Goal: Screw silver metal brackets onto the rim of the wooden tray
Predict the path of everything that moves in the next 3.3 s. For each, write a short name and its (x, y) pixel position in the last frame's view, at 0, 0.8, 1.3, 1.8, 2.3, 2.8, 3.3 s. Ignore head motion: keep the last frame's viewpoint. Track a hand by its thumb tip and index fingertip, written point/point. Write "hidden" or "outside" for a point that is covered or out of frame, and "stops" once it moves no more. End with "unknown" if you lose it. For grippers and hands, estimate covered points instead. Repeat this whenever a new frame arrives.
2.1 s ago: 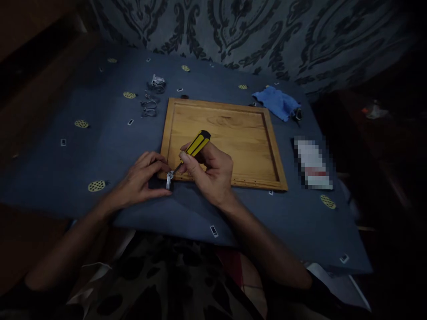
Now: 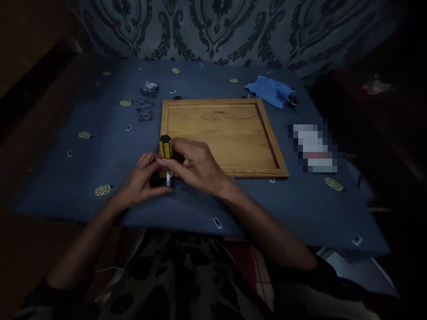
yellow and black screwdriver: (167, 156) (188, 139) (179, 150) (169, 152) (176, 147) (186, 140) (203, 127)
right hand: (159, 157)/(174, 164) (175, 137)/(182, 144) (168, 151)/(174, 156) (160, 155)/(165, 157) (140, 110)/(151, 152) (131, 110)/(154, 155) (220, 36)/(197, 136)

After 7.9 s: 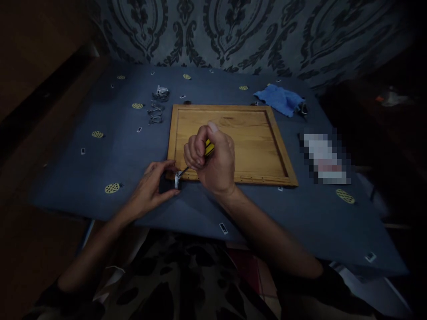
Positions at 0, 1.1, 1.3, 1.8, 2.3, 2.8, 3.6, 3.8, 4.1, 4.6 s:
yellow and black screwdriver: (203, 153) (202, 147) (198, 149) (198, 152) (193, 157) (186, 159) (175, 159) (179, 158) (181, 155) (191, 150)
right hand: (218, 103)/(203, 154) (223, 116)/(212, 133) (214, 119)/(207, 137) (208, 129)/(203, 137) (188, 147)/(191, 152) (170, 157)/(182, 160) (158, 157)/(186, 164) (164, 158)/(188, 166) (169, 152)/(183, 163) (183, 138)/(190, 150)

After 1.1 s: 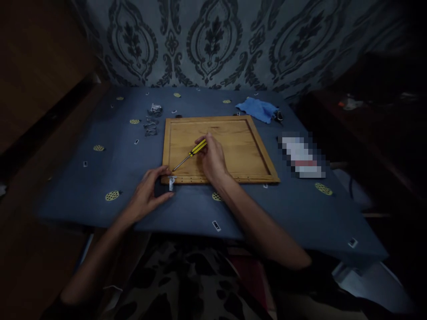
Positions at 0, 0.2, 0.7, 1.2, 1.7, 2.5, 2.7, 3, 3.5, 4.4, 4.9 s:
yellow and black screwdriver: (191, 153) (188, 155) (185, 155) (181, 159) (175, 161) (165, 161) (168, 160) (170, 158) (178, 153) (176, 158) (174, 159)
right hand: (206, 126)/(199, 141) (198, 129)/(195, 145) (190, 136)/(189, 143) (175, 151)/(179, 156) (161, 160)/(172, 162) (151, 159)/(175, 166) (156, 160)/(177, 167) (160, 155)/(173, 165) (169, 144)/(178, 154) (166, 152)/(179, 161) (162, 158)/(172, 162)

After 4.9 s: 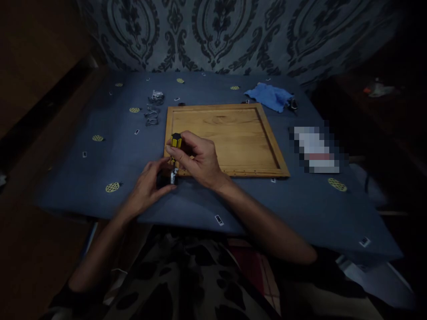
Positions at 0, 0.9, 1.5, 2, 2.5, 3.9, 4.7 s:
yellow and black screwdriver: (175, 150) (178, 151) (170, 151) (171, 152) (176, 150) (191, 135) (193, 139)
right hand: (162, 149)/(174, 153) (160, 148)/(181, 153) (160, 152)/(174, 158) (157, 151)/(174, 158) (163, 148)/(181, 156) (181, 123)/(191, 130) (195, 135)/(196, 125)

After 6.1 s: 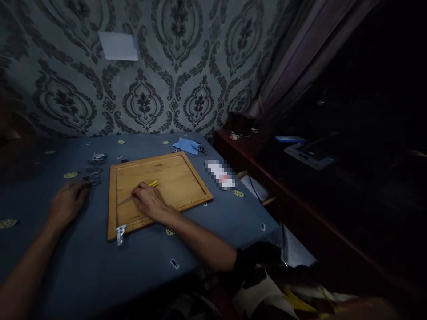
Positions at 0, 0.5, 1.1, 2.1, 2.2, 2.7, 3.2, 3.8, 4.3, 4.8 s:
silver metal bracket: (93, 182) (93, 182) (91, 190) (110, 199) (113, 200) (125, 207) (132, 213) (134, 226) stops
left hand: (87, 186)/(91, 186) (88, 188)/(91, 187) (86, 191)/(89, 188) (110, 193)/(112, 191) (114, 195)/(115, 193) (124, 200)/(124, 198) (116, 199)/(119, 197) (122, 245)/(127, 212) (130, 247)/(133, 219) (137, 240)/(135, 222)
right hand: (134, 197)/(131, 197) (137, 192)/(132, 193) (137, 192)/(132, 194) (117, 203)/(114, 203) (115, 206)/(113, 209) (125, 216)/(127, 221) (129, 223)/(134, 226) (130, 234)/(136, 238) (127, 234)/(134, 240) (132, 234)/(133, 240)

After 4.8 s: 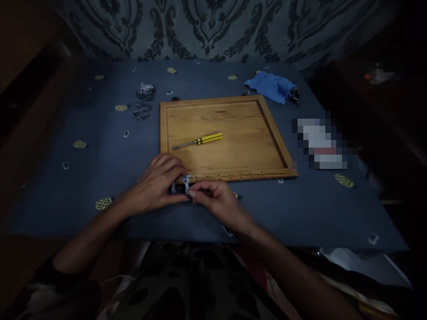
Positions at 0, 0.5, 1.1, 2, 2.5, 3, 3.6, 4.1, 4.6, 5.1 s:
right hand: (188, 192)/(187, 198) (195, 191)/(188, 188) (200, 195)/(185, 184) (201, 195)/(183, 187) (196, 194)/(185, 188) stops

